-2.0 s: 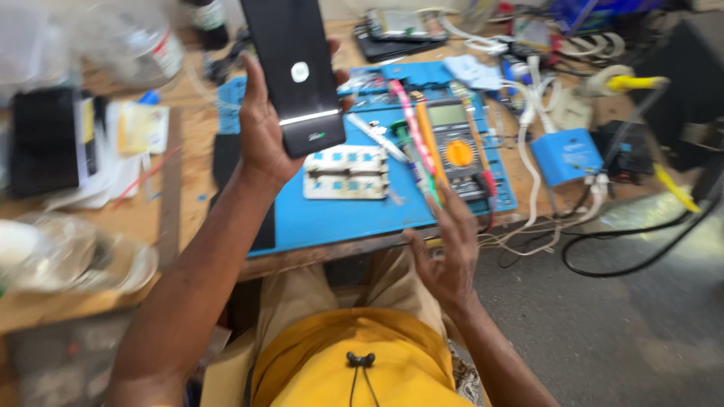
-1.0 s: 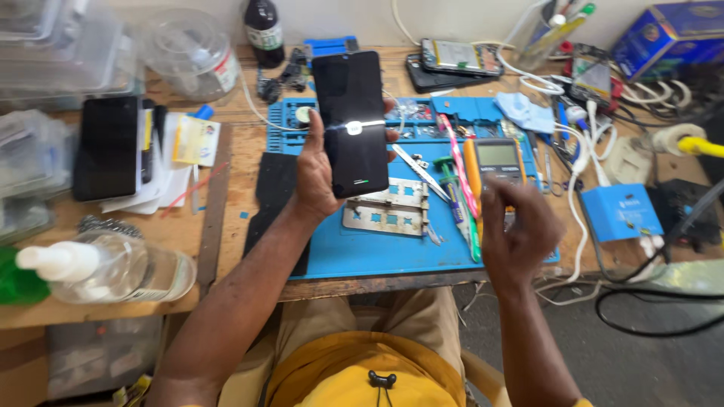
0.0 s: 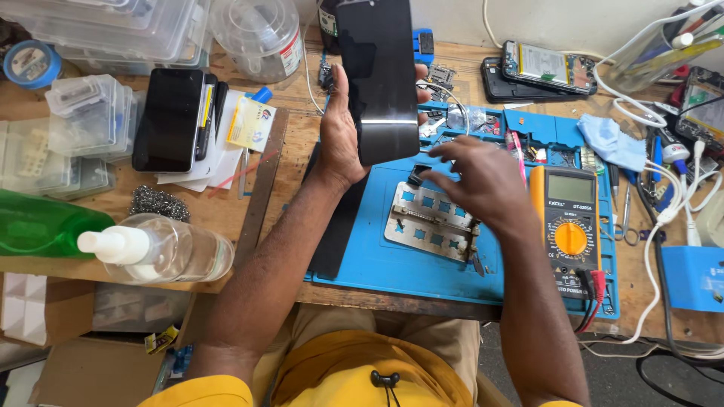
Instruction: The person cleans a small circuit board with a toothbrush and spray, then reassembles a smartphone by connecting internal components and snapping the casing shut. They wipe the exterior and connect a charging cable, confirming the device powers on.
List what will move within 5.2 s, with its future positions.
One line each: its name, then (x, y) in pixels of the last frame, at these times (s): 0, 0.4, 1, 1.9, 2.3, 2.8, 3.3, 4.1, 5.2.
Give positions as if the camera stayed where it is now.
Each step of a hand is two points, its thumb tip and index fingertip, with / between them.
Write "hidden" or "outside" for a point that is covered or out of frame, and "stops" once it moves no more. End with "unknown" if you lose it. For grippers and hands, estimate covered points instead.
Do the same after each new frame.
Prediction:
black Xiaomi smartphone with open back: (380, 74) (387, 85) (411, 101) (414, 108) (413, 110) (410, 105) stops
small black phone part: (417, 175) hidden hidden (543, 127) stops
left hand: (330, 67)/(407, 63) (340, 67)/(418, 68) (368, 75)/(439, 82) (373, 86)/(435, 95) (372, 87)/(437, 97) (369, 86)/(431, 89) (366, 82)/(427, 83) (394, 86)/(400, 66) (394, 84)/(400, 68)
right hand: (427, 175)/(433, 156) (498, 150)/(504, 119) (496, 97)/(503, 75) (464, 124)/(448, 100) (464, 126)/(449, 103) (459, 127)/(448, 99) (407, 159)/(414, 130) (435, 132)/(420, 135) (429, 134)/(421, 131)

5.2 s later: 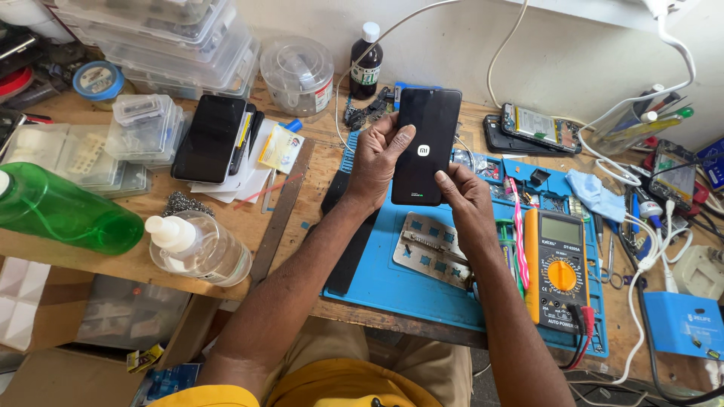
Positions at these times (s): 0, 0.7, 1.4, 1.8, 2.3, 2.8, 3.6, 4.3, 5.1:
black Xiaomi smartphone with open back: (424, 147) (427, 151) (428, 151) (428, 151) (428, 151) (429, 151) (429, 150) (409, 164) (424, 177)
left hand: (412, 129)/(418, 116) (414, 133)/(422, 121) (415, 131)/(424, 120) (413, 130)/(424, 120) (411, 128)/(424, 120) (411, 128)/(425, 121) (409, 126)/(426, 120) (364, 118)/(438, 124) (387, 127)/(451, 129)
right hand: (439, 174)/(431, 171) (435, 180)/(435, 168) (434, 180)/(435, 168) (434, 179)/(434, 168) (434, 180)/(433, 168) (434, 180)/(435, 169) (436, 179)/(436, 170) (437, 182)/(437, 168) (471, 169)/(468, 160)

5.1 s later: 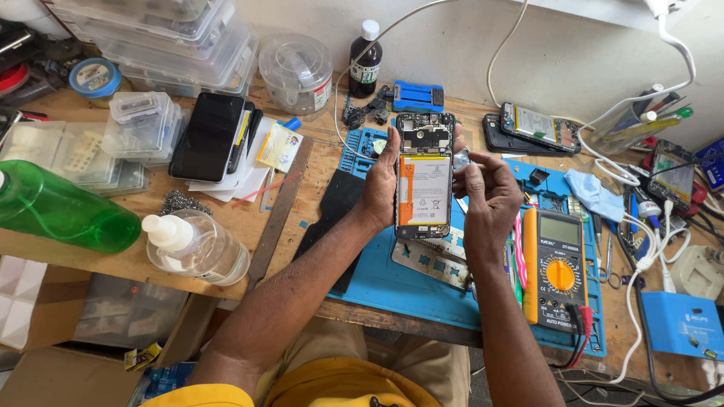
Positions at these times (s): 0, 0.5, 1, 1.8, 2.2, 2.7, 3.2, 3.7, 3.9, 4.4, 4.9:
black Xiaomi smartphone with open back: (424, 175) (423, 175) (424, 175) (424, 172) (424, 172) (408, 157) (415, 166) (405, 153) (415, 145) (423, 150) (441, 140)
left hand: (387, 125)/(451, 127) (387, 127)/(446, 126) (389, 127)/(447, 130) (390, 126)/(445, 133) (389, 125)/(444, 132) (374, 112)/(426, 120) (387, 119)/(430, 127) (368, 118)/(396, 95) (380, 115)/(397, 87) (407, 125)/(408, 96) (393, 109)/(390, 69)
right hand: (471, 167)/(468, 159) (449, 176)/(451, 163) (449, 178)/(453, 165) (450, 175)/(452, 161) (450, 173)/(451, 160) (463, 163)/(457, 153) (457, 167)/(467, 153) (391, 200)/(422, 155) (425, 186)/(421, 163) (437, 172)/(437, 155) (451, 164)/(455, 149)

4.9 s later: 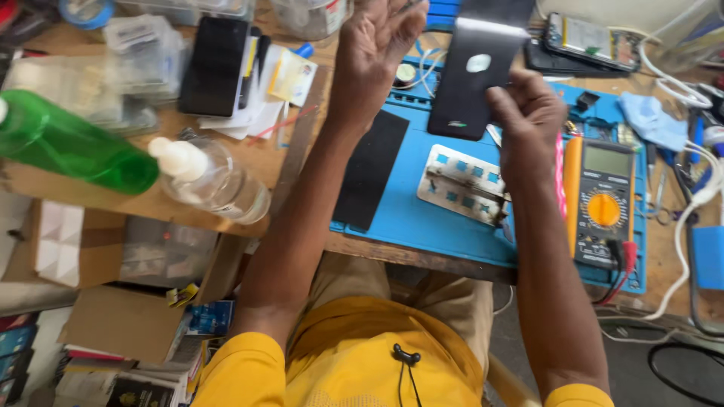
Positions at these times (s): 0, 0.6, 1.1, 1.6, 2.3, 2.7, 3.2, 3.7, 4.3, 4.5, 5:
black Xiaomi smartphone with open back: (480, 59) (505, 167) (398, 143) (396, 147) (384, 149) (382, 148) (380, 152) (382, 154) (390, 150) (393, 151) (397, 156)
metal circuit board holder: (464, 184) (464, 184) (464, 184) (464, 184) (463, 183) (457, 165) (455, 156) stops
flat black rectangular pad: (368, 170) (375, 173) (397, 185) stops
left hand: (427, 13)/outside (364, 206)/(370, 164) (374, 179)/(379, 163) (374, 182)/(374, 170) (364, 182)/(367, 169) (363, 181)/(366, 166) (361, 186)/(365, 172) (363, 186)/(367, 173) (367, 184)/(371, 169) (369, 184)/(373, 170) (374, 190)/(371, 179)
right hand: (490, 89)/(497, 70) (517, 199)/(525, 180) (423, 177)/(425, 152) (400, 202)/(419, 163) (475, 195)/(478, 177) (461, 167)/(464, 159) (536, 174)/(537, 163) (513, 179)/(519, 162) (424, 196)/(431, 168) (404, 204)/(412, 167) (412, 185)/(414, 172)

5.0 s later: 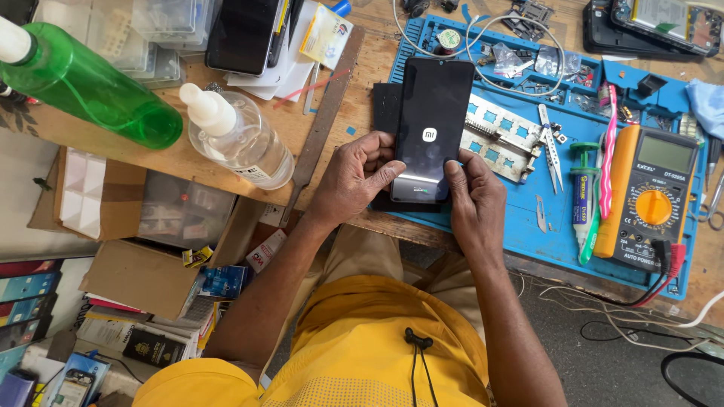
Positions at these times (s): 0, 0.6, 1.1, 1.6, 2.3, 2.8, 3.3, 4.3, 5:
black Xiaomi smartphone with open back: (431, 131) (425, 131) (386, 129) (391, 130) (400, 126) (397, 135) (401, 128) (381, 126) (388, 111)
light blue cleaning cloth: (707, 106) (707, 106) (711, 106) (682, 82) (386, 156) (389, 195) (387, 143) (395, 179) (393, 115)
left hand: (403, 165)/(401, 153) (385, 144)/(401, 115) (345, 114)/(393, 91) (349, 118)/(403, 96) (359, 126)/(419, 117) (355, 122)/(417, 112) (360, 138)/(397, 128) (334, 116)/(401, 98) (348, 143)/(385, 114)
right hand: (443, 164)/(446, 151) (438, 178)/(446, 148) outside (678, 133)/(690, 109) (352, 254)/(382, 170) (358, 281)/(384, 202) (340, 231)/(371, 140) (355, 252)/(398, 181) (342, 193)/(384, 100)

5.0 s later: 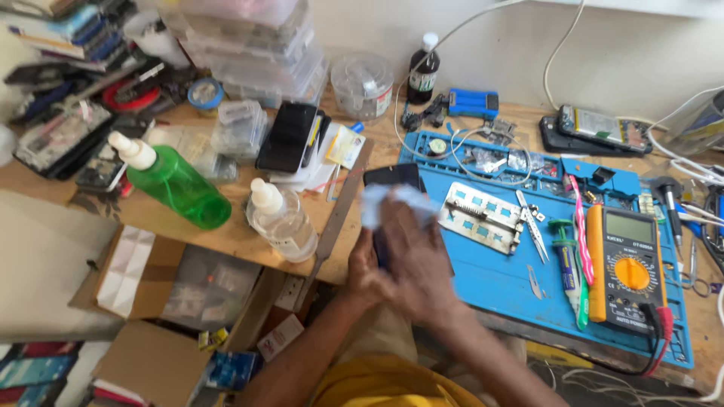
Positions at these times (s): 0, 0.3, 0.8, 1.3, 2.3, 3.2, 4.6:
black Xiaomi smartphone with open back: (395, 203) (393, 221) (391, 217) (387, 214) (414, 201) (461, 144) (419, 246)
light blue cleaning cloth: (398, 207) (419, 169) (401, 267) (402, 203) (615, 228) (619, 233) (619, 233)
left hand: (362, 230)/(392, 206) (366, 223)/(401, 203) (357, 212)/(409, 202) (356, 211)/(396, 202) (379, 183)/(436, 179) (450, 132)/(451, 121) (409, 267)/(418, 247)
right hand: (357, 272)/(391, 196) (362, 245)/(398, 173) (358, 341)/(383, 263) (381, 287)/(406, 211) (611, 244)/(616, 228) (466, 173)/(466, 161) (608, 391)/(625, 384)

